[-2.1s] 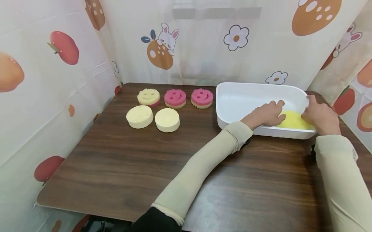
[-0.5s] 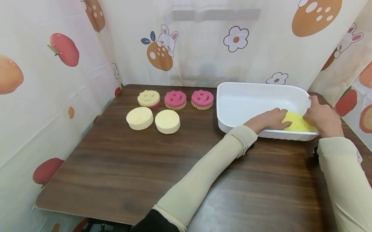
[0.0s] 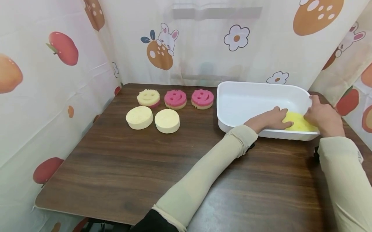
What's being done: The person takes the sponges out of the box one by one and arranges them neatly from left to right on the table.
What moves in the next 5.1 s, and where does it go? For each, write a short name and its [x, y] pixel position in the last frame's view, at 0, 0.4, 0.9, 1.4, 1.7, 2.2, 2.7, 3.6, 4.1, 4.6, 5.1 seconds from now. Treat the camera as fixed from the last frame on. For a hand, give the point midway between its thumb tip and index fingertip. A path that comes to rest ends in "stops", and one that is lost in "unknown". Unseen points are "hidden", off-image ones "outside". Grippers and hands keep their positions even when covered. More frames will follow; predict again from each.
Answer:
bright yellow smiley sponge: [295, 122] [296, 122] [295, 122] [295, 121] [295, 121] [292, 120] [289, 119] [282, 109] [275, 108] [274, 106] [269, 102]
left hand: [293, 116] [293, 116] [292, 117] [292, 117] [294, 115] [292, 113] [291, 111] [282, 100] [276, 97] [273, 93] [268, 88]

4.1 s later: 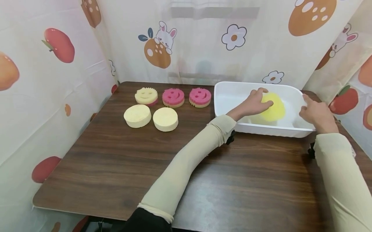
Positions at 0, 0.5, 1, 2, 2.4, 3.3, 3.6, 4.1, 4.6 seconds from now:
bright yellow smiley sponge: [271, 107] [270, 105] [266, 101] [248, 92] [237, 92] [218, 92] [212, 94] [203, 101] [198, 107]
left hand: [272, 96] [269, 92] [264, 87] [245, 79] [236, 79] [217, 79] [212, 82] [203, 89] [199, 94]

